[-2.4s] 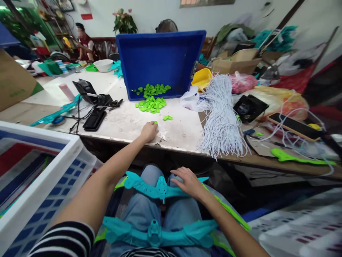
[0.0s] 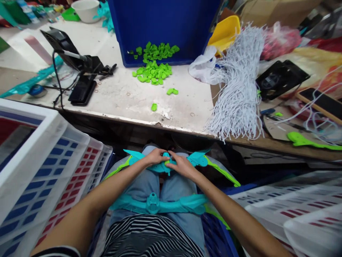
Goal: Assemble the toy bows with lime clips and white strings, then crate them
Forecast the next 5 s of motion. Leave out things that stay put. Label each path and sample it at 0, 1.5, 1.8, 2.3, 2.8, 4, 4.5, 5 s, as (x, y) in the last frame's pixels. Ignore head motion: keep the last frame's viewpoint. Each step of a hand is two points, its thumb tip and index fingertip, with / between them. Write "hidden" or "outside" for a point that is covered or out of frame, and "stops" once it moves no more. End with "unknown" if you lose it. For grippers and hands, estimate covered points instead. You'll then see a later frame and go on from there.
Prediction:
teal and lime toy bow: (166, 163) (174, 161) (174, 162) (176, 162) (177, 163) (176, 163) (169, 162) (168, 163)
lime plastic clip: (154, 107) (154, 107) (158, 194) (184, 179) (183, 186) (174, 168) hidden hidden
lime plastic clip: (170, 91) (170, 91) (170, 91) (170, 91) (170, 91) (170, 91) (169, 92) (169, 105)
left hand: (169, 159)/(169, 157) (178, 156)/(171, 157) (177, 156)/(172, 158) (177, 156)/(170, 159) (178, 157)/(173, 160) (174, 165)/(173, 156) (166, 164)/(170, 156) unknown
right hand: (167, 163)/(166, 153) (173, 157)/(167, 154) (158, 198)/(158, 192) (180, 178)/(178, 174) (184, 188)/(177, 183) (175, 168)/(175, 156) (170, 94)/(168, 90) (168, 105)/(165, 101)

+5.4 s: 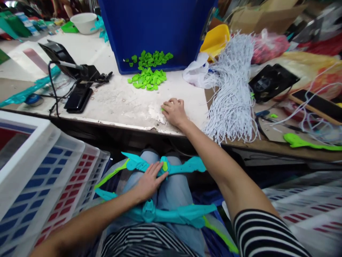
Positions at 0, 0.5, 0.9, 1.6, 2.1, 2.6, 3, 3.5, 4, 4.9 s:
teal and lime toy bow: (149, 212) (155, 207) (158, 220) (156, 225) (158, 226) (157, 213) (160, 207) (158, 210) (157, 210) (157, 212)
lime plastic clip: (163, 110) (163, 203) (176, 216) (157, 225) (160, 225) hidden hidden hidden hidden hidden
lime plastic clip: (169, 100) (169, 100) (169, 100) (169, 100) (169, 100) (169, 111) (173, 116) (161, 206) (159, 205) (156, 202)
left hand: (157, 178)/(167, 172) (155, 203)/(157, 198) (155, 229)/(161, 222) (159, 217)/(162, 204) (153, 228)/(164, 213) (156, 218)/(157, 210) (164, 204)/(159, 199) (164, 194)/(160, 197) (165, 203)/(160, 200) (158, 196)/(158, 191)
right hand: (162, 108)/(160, 107) (164, 207)/(161, 200) (175, 221)/(174, 213) (155, 224)/(157, 214) (171, 164)/(168, 160) (170, 111)/(169, 113) (170, 118)/(169, 115) (161, 214)/(157, 209) (157, 209)/(159, 196) (159, 200)/(160, 184)

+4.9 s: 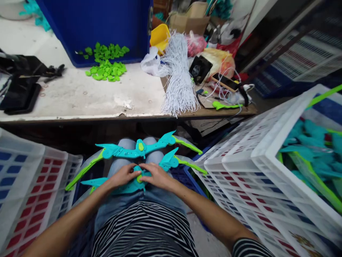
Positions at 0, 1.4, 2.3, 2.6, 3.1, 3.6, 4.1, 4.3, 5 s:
teal and lime toy bow: (139, 178) (160, 175) (134, 176) (134, 176) (133, 174) (129, 177) (133, 186) stops
lime plastic clip: (139, 178) hidden (128, 173) (130, 173) (132, 172) (130, 182) stops
white string: hidden (195, 137) (191, 144) (188, 146) (161, 186) (157, 192) (153, 198) stops
white string: hidden hidden hidden hidden hidden hidden hidden (191, 107) (207, 119)
left hand: (139, 170)/(139, 169) (208, 134)/(209, 136) (194, 180)/(195, 180) (197, 181)/(199, 183) (141, 195)/(131, 206) unknown
right hand: (141, 174)/(140, 162) (207, 147)/(198, 148) (205, 179)/(201, 179) (201, 180)/(198, 179) (199, 181)/(208, 170) (200, 176)/(197, 169) (182, 105)/(179, 103) (190, 108)/(188, 107) (197, 141)/(193, 140)

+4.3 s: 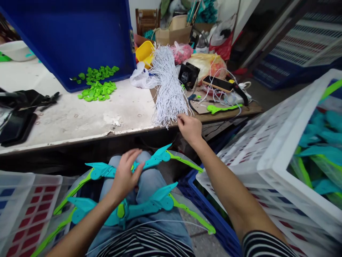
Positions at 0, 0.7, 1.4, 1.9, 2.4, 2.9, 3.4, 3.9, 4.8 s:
teal and lime toy bow: (134, 168) (134, 167) (127, 168) (130, 168) (131, 166) (125, 167) (136, 163) (136, 164) (117, 171)
lime plastic clip: (133, 167) (133, 165) (127, 166) (129, 166) (131, 163) (125, 164) (135, 159) hidden hidden
white string: (178, 117) (196, 128) (202, 137) (198, 143) (155, 172) (136, 196) (109, 198) (94, 190) (89, 190)
left hand: (144, 163)/(144, 153) (189, 145)/(193, 148) (194, 176)/(193, 177) (204, 185)/(202, 186) (83, 162)/(80, 170) (105, 197)/(107, 187) (56, 199)/(67, 198) (38, 183)/(46, 181) (30, 186)/(42, 182)
right hand: (178, 119)/(176, 117) (188, 154)/(185, 153) (205, 175)/(202, 176) (199, 181)/(198, 175) (195, 177)/(203, 161) (155, 164)/(153, 159) (107, 171)/(98, 165) (108, 170)/(103, 163) (68, 175)/(62, 173)

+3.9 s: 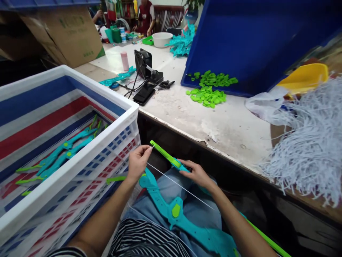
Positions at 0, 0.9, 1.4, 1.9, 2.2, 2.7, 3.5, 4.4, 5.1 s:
teal and lime toy bow: (206, 190) (205, 190) (198, 184) (206, 187) (209, 189) (209, 189) (217, 194) (217, 194) (214, 195)
white string: (184, 190) (184, 190) (179, 178) (212, 202) (216, 203) (217, 207) (221, 207) (237, 211) (222, 206)
left hand: (152, 147)/(152, 148) (153, 149)/(151, 147) (154, 150)/(152, 150) (155, 141)/(153, 141) (155, 139)/(153, 142) (158, 147)/(157, 149) (158, 142)/(155, 143) (156, 145)/(157, 147) (155, 147)/(159, 147)
right hand: (180, 171)/(176, 160) (166, 156)/(161, 150) (169, 130)/(169, 135) (154, 148)/(152, 149) (157, 141)/(155, 141) (166, 137)/(164, 140) (158, 142)/(153, 140) (157, 146)/(152, 144) (158, 146)/(153, 146)

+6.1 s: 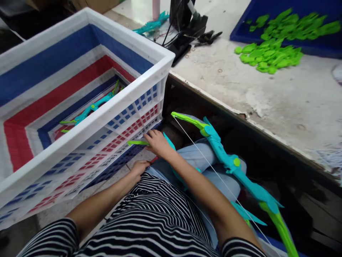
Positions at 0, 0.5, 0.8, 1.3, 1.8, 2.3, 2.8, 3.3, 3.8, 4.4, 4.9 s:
teal and lime toy bow: (193, 175) (194, 198) (198, 208) (199, 207) (196, 207) (195, 203) (195, 193) (197, 189) (202, 200) (206, 210) (203, 220)
white string: (172, 196) (154, 193) (159, 184) (162, 181) (172, 183) (176, 184) (187, 157) (202, 205) (210, 206) (206, 209) (181, 206)
right hand: (147, 143)/(144, 137) (160, 146)/(162, 137) (164, 149)/(167, 140) (165, 150)/(167, 140) (164, 143)/(164, 136) (165, 125)/(165, 129) (207, 109)/(202, 113) (173, 122)/(169, 124) (175, 116)/(167, 114) (175, 119)/(171, 123) (170, 130)/(167, 133)

